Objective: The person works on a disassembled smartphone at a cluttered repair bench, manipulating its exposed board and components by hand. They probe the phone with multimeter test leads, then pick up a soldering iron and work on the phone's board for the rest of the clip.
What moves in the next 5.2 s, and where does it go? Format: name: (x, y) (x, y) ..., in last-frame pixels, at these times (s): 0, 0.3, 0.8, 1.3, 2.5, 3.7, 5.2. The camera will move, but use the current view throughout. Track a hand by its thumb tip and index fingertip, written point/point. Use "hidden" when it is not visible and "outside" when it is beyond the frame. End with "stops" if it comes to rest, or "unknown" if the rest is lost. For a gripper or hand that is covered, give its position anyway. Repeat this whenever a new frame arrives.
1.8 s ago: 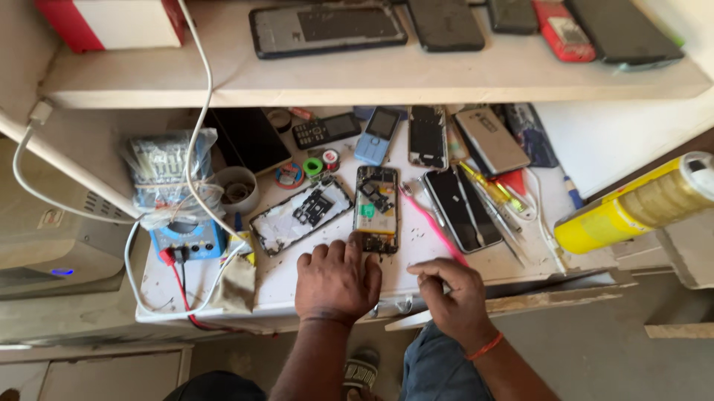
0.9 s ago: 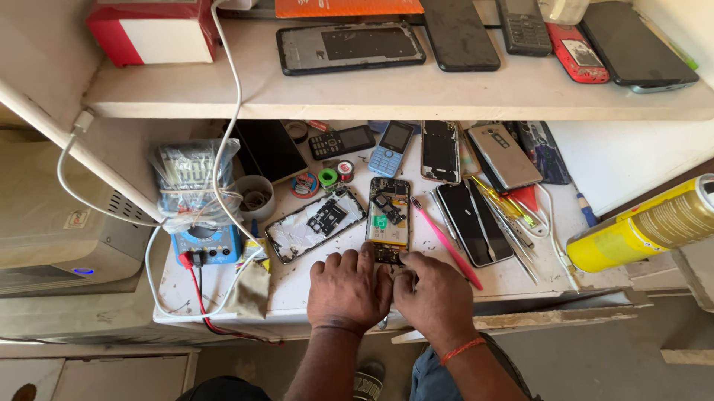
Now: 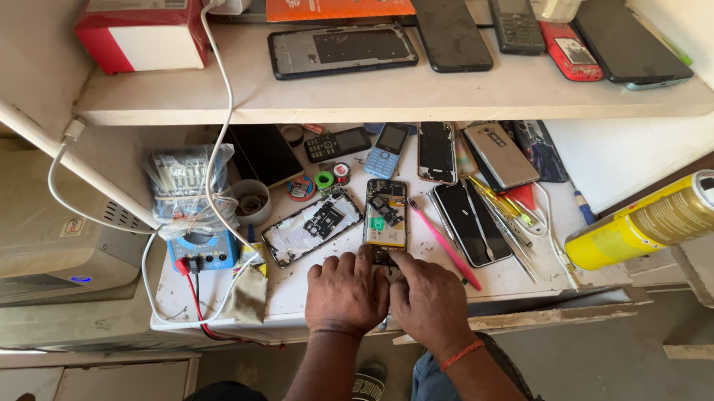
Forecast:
left hand: (379, 272)/(363, 245) (384, 269)/(367, 241) (388, 266)/(371, 239) (385, 266)/(369, 239) (378, 269)/(367, 237) (371, 276)/(360, 241) (365, 277)/(353, 242)
right hand: (401, 279)/(394, 252) (401, 274)/(391, 252) (416, 273)/(407, 243) (424, 269)/(437, 273) (413, 267)/(410, 261) (408, 279)/(396, 250) (392, 278)/(383, 240)

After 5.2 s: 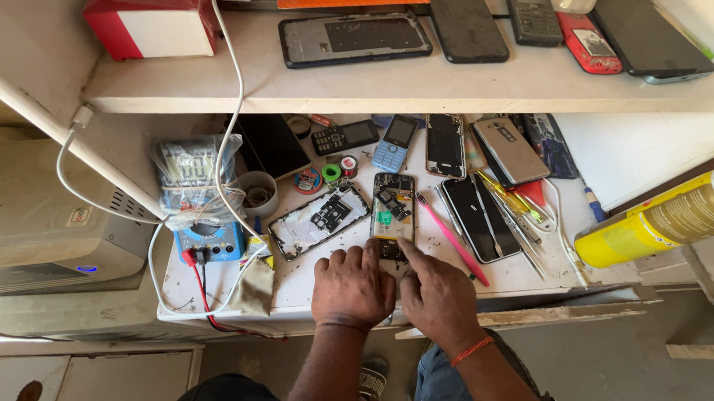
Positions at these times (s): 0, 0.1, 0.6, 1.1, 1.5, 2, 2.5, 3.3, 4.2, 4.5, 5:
right hand: (411, 274)/(401, 237) (410, 276)/(396, 237) (412, 274)/(405, 236) (416, 273)/(406, 244) (421, 270)/(413, 243) (415, 271)/(408, 250) (414, 274)/(406, 240) (410, 276)/(398, 245) (401, 282)/(396, 262) (400, 281)/(397, 263) (398, 278)/(396, 270)

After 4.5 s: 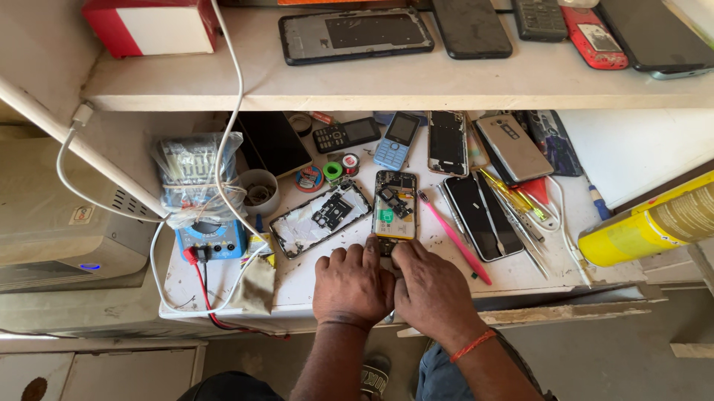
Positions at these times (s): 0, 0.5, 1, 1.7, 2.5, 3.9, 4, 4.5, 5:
right hand: (406, 280)/(403, 262) (405, 277)/(402, 269) (431, 261)/(426, 261) (431, 253)/(436, 261) (427, 258)/(437, 269) (426, 259)/(429, 262) (427, 260)/(431, 262) (414, 266)/(404, 251) (404, 274)/(398, 266)

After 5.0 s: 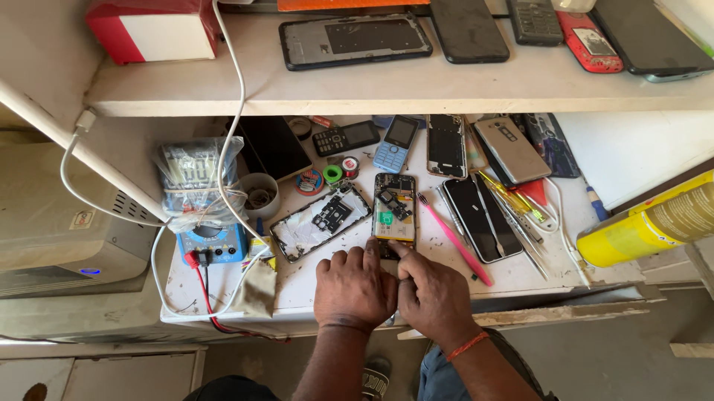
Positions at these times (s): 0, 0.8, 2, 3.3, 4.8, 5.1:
left hand: (384, 275)/(369, 239) (384, 275)/(371, 238) (383, 272)/(371, 237) (381, 272)/(368, 236) (344, 365)/(331, 349) (261, 329)/(242, 329)
right hand: (407, 275)/(400, 268) (448, 267)/(454, 262) (442, 266)/(446, 262) (440, 265)/(440, 262) (418, 300)/(419, 302) (421, 309)/(421, 314)

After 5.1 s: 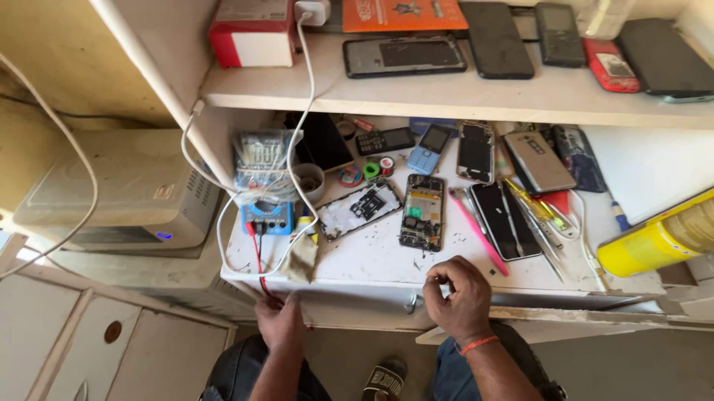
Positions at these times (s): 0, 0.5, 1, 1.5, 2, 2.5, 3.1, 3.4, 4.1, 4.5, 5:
red multimeter probe: hidden (344, 331) (383, 334) (411, 329) (436, 304) (414, 278) (423, 284) (465, 254) (445, 237) stops
black multimeter probe: hidden hidden (375, 317) (415, 328) (451, 338) (427, 297) (406, 301) (401, 279) (392, 240) stops
left hand: (294, 293)/(278, 292) (308, 307)/(324, 301) (429, 358)/(417, 320) (444, 328)/(447, 308) (418, 319)/(432, 280) (420, 290)/(425, 262) (414, 290)/(432, 262) (406, 260)/(413, 246) (406, 232)/(402, 218) stops
right hand: (434, 276)/(433, 279) (366, 378)/(377, 342) (400, 338)/(421, 349) (419, 346)/(418, 334) (430, 323)/(431, 294) (419, 291)/(421, 266) (426, 288)/(426, 250) (455, 256)/(456, 244) (450, 241)/(445, 232) (444, 241)/(441, 232) (444, 240)/(439, 234)

